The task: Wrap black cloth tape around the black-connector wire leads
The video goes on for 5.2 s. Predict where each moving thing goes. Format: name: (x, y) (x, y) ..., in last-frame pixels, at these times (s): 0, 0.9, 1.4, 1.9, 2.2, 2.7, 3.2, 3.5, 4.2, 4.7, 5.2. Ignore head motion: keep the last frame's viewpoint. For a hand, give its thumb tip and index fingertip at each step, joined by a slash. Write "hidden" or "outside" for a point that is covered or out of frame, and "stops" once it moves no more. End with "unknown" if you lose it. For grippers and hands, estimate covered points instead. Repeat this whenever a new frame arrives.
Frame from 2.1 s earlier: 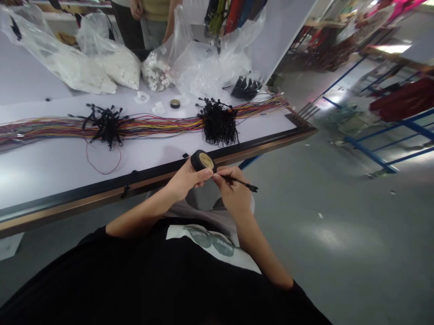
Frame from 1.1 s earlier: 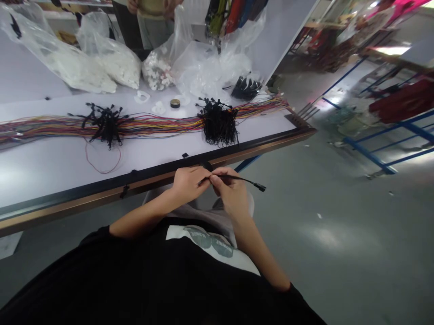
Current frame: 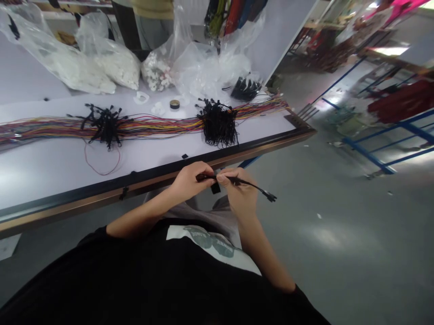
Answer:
black cloth tape roll: (216, 187) (203, 166) (211, 191) (211, 165) (208, 165) (204, 167) (211, 191) (214, 189) (216, 182) (213, 182) (212, 185)
wire lead with black connector: (237, 180) (237, 183) (246, 180) (243, 184) (243, 179) (248, 179) (248, 184) (250, 187) (207, 156) (210, 159) (206, 161)
left hand: (213, 178)/(212, 178) (211, 169)/(210, 173) (217, 186)/(213, 180) (207, 176)/(211, 178) (204, 177)/(201, 175) (215, 174)/(209, 171) (211, 185)/(212, 178) (207, 180)/(209, 183) (208, 175)/(205, 178) (205, 181)/(205, 180) (204, 182)/(199, 187)
right hand: (219, 174)/(220, 178) (214, 177)/(216, 182) (221, 174)/(224, 180) (214, 173)/(215, 177) (214, 173)/(215, 177) (217, 174)/(219, 181) (214, 176)/(216, 183) (215, 177)/(214, 181) (212, 179)/(207, 174) (210, 180)/(207, 175) (207, 183)/(207, 186)

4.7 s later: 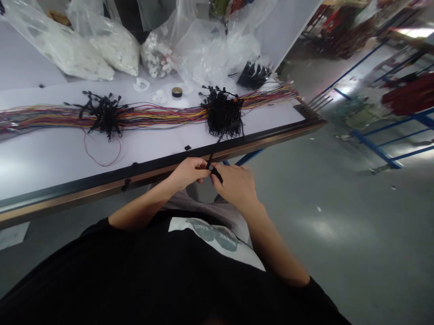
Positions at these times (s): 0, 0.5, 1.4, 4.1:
wire lead with black connector: (214, 151) (210, 153) (259, 195) hidden
left hand: (209, 173)/(208, 173) (207, 175)/(202, 179) (219, 202)/(210, 206) (194, 161)/(201, 165)
right hand: (213, 173)/(211, 168) (210, 176)/(210, 178) unknown

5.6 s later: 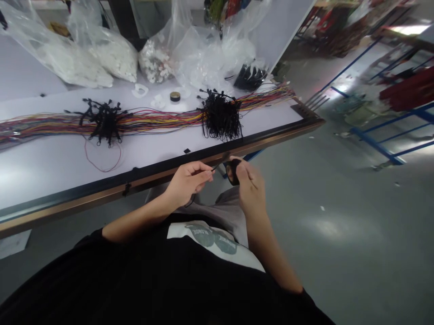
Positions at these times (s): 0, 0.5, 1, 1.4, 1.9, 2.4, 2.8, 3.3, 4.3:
black cloth tape roll: (233, 172) (226, 173) (226, 171) (220, 165) (213, 179) (212, 162) (202, 161) (217, 165) (215, 177)
wire lead with black connector: (214, 168) (215, 175) (216, 175) (212, 173) (226, 173) (216, 173) (219, 173) (219, 173) (222, 176)
left hand: (212, 172)/(211, 173) (213, 177)/(217, 175) (219, 177)/(216, 180) (217, 176)/(213, 168) (219, 178)/(212, 180) (211, 175)/(212, 177) (215, 166)/(209, 172) (210, 174)/(211, 177) (216, 175)/(213, 174)
right hand: (237, 164)/(226, 159) (222, 175)/(220, 158) (220, 174)/(215, 162) (222, 177)/(211, 165) (227, 173)/(222, 177) (218, 168)/(214, 170) (220, 167)/(218, 173) (221, 169)/(221, 175) (220, 173)/(220, 178)

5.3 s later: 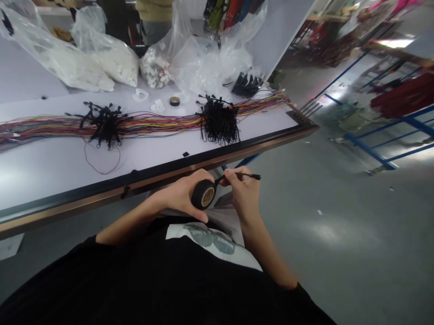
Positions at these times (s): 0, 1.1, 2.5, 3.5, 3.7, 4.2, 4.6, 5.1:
black cloth tape roll: (203, 194) (211, 191) (213, 166) (219, 189) (212, 167) (203, 167) (211, 188) (210, 162)
wire lead with black connector: (232, 176) (228, 179) (233, 177) (239, 183) (239, 181) (242, 182) (243, 183) (248, 190)
left hand: (212, 215)/(213, 182) (214, 180)/(214, 184) (211, 177)/(211, 180) (212, 182)/(210, 180) (210, 180)/(210, 183) (210, 174)/(205, 178) (213, 191)/(211, 183) (216, 176)/(209, 172)
right hand: (226, 168)/(227, 174) (222, 172)/(222, 179) (217, 174)/(218, 178) (222, 177)/(223, 183) (216, 177)/(217, 179) (217, 175)/(219, 180) (218, 178)/(221, 183) (218, 175)/(217, 181)

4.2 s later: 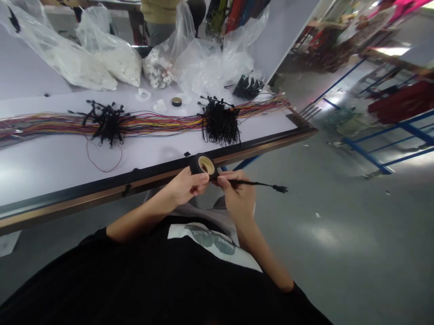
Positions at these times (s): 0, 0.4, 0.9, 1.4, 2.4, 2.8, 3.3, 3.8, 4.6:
black cloth tape roll: (204, 167) (212, 188) (211, 162) (204, 182) (207, 165) (205, 172) (217, 189) stops
wire lead with black connector: (243, 182) (244, 183) (248, 190) (250, 178) (256, 193) (256, 180) (255, 181) (231, 156) (221, 164)
left hand: (212, 173)/(207, 178) (214, 190)/(212, 183) (217, 175)/(210, 172) (217, 184)/(209, 180) (211, 177)/(211, 173) (216, 187)/(214, 178) (217, 183)/(214, 181) (212, 178)/(203, 178) (211, 185)/(208, 183)
right hand: (218, 175)/(220, 180) (219, 177)/(222, 183) (219, 175)/(218, 181) (221, 171)/(223, 177) (217, 176)/(217, 181) (223, 172)/(225, 179) (219, 176)/(223, 183) (210, 181)/(206, 177) (212, 183)/(210, 189)

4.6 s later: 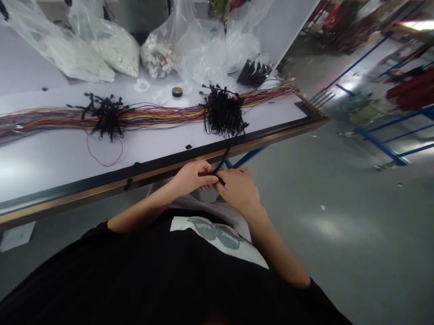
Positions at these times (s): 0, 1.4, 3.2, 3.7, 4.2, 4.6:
black cloth tape roll: (221, 181) (203, 196) (246, 184) (231, 159) (230, 161) (233, 165)
wire lead with black connector: (224, 156) (207, 177) hidden hidden hidden hidden
wire lead with black connector: hidden hidden hidden (210, 131) (220, 160) (218, 157)
left hand: (214, 179)/(210, 176) (201, 198)/(204, 200) (198, 105)/(192, 101) (207, 131)/(213, 131) (214, 158)/(223, 158) (217, 159)/(221, 158)
right hand: (214, 176)/(213, 182) (204, 197)/(205, 197) (240, 174)/(234, 172) (236, 156)/(229, 142) (230, 162)/(233, 155) (226, 166)/(228, 155)

